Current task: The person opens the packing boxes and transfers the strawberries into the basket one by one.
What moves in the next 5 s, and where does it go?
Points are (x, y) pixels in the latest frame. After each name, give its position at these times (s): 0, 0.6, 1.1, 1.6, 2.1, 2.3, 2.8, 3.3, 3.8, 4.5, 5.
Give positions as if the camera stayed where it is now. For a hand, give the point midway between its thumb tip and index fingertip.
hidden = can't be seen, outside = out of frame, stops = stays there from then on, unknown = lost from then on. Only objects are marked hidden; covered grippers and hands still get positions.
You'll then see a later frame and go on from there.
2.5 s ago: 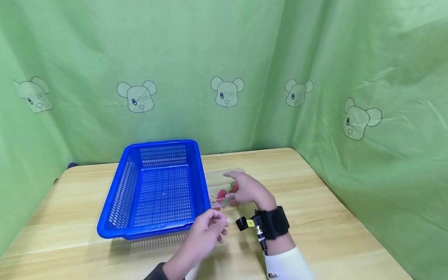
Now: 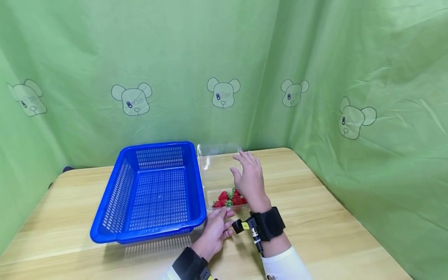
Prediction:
left hand: (240, 208) (248, 219) (167, 189) (109, 196) (118, 200) stops
right hand: (243, 162) (243, 167) (246, 174) (241, 193) (241, 199) (242, 201) (241, 202) (247, 199) (242, 196) (240, 195) (239, 192)

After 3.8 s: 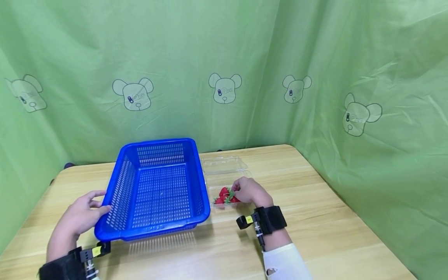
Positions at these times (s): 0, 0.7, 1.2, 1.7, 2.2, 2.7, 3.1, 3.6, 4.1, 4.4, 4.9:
large strawberry with stem: (234, 192) (236, 190) (235, 188) (233, 187) (232, 185) (231, 184) (230, 182) (230, 180) (229, 178) (230, 175) (229, 174)
right hand: (245, 193) (243, 193) (242, 189) (240, 186) (239, 185) (238, 184) (238, 181) (238, 180) (238, 177) (239, 174) (238, 173)

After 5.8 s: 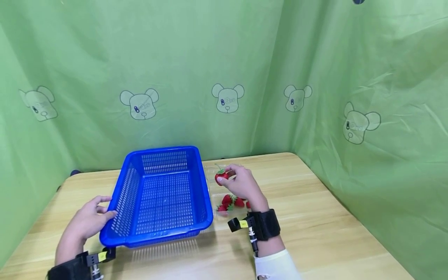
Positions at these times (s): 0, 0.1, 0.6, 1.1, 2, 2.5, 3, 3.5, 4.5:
large strawberry with stem: (222, 178) (220, 178) (216, 177) (205, 181) (189, 189) (186, 199) (185, 204) (191, 214) (191, 214)
right hand: (231, 176) (230, 176) (225, 176) (214, 180) (199, 188) (193, 198) (192, 204) (195, 196) (234, 188)

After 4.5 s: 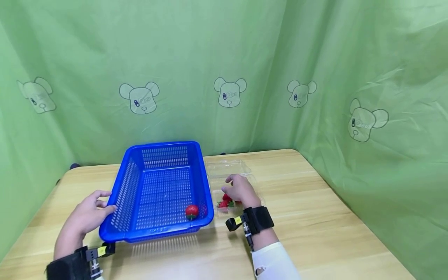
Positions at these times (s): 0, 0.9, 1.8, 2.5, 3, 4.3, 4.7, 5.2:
small red strawberry: (227, 198) (226, 194) (225, 194) (225, 188) (225, 183) (222, 178) stops
right hand: (235, 185) (236, 192) (235, 191) (234, 186) (234, 182) (232, 176) stops

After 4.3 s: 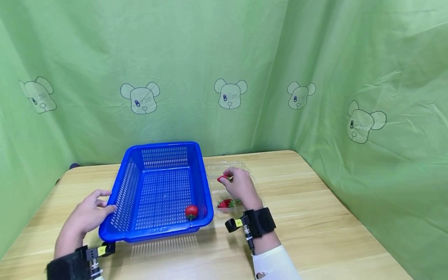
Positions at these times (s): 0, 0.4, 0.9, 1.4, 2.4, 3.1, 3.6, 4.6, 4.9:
small red strawberry: (223, 178) (223, 177) (221, 177) (220, 177) (217, 176) (213, 178) (209, 179) (202, 181) (201, 183)
right hand: (232, 177) (232, 176) (230, 175) (229, 175) (226, 174) (223, 175) (219, 177) (213, 180) (212, 181)

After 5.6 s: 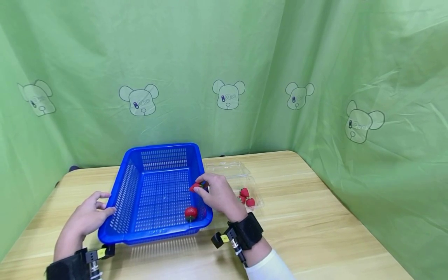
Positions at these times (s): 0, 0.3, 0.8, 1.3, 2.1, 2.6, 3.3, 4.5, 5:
small red strawberry: (196, 187) (193, 189) (186, 194) (183, 199) (180, 202) (176, 222) stops
right hand: (206, 185) (204, 186) (197, 192) (193, 196) (192, 199) (193, 198) (218, 182) (237, 199) (238, 203)

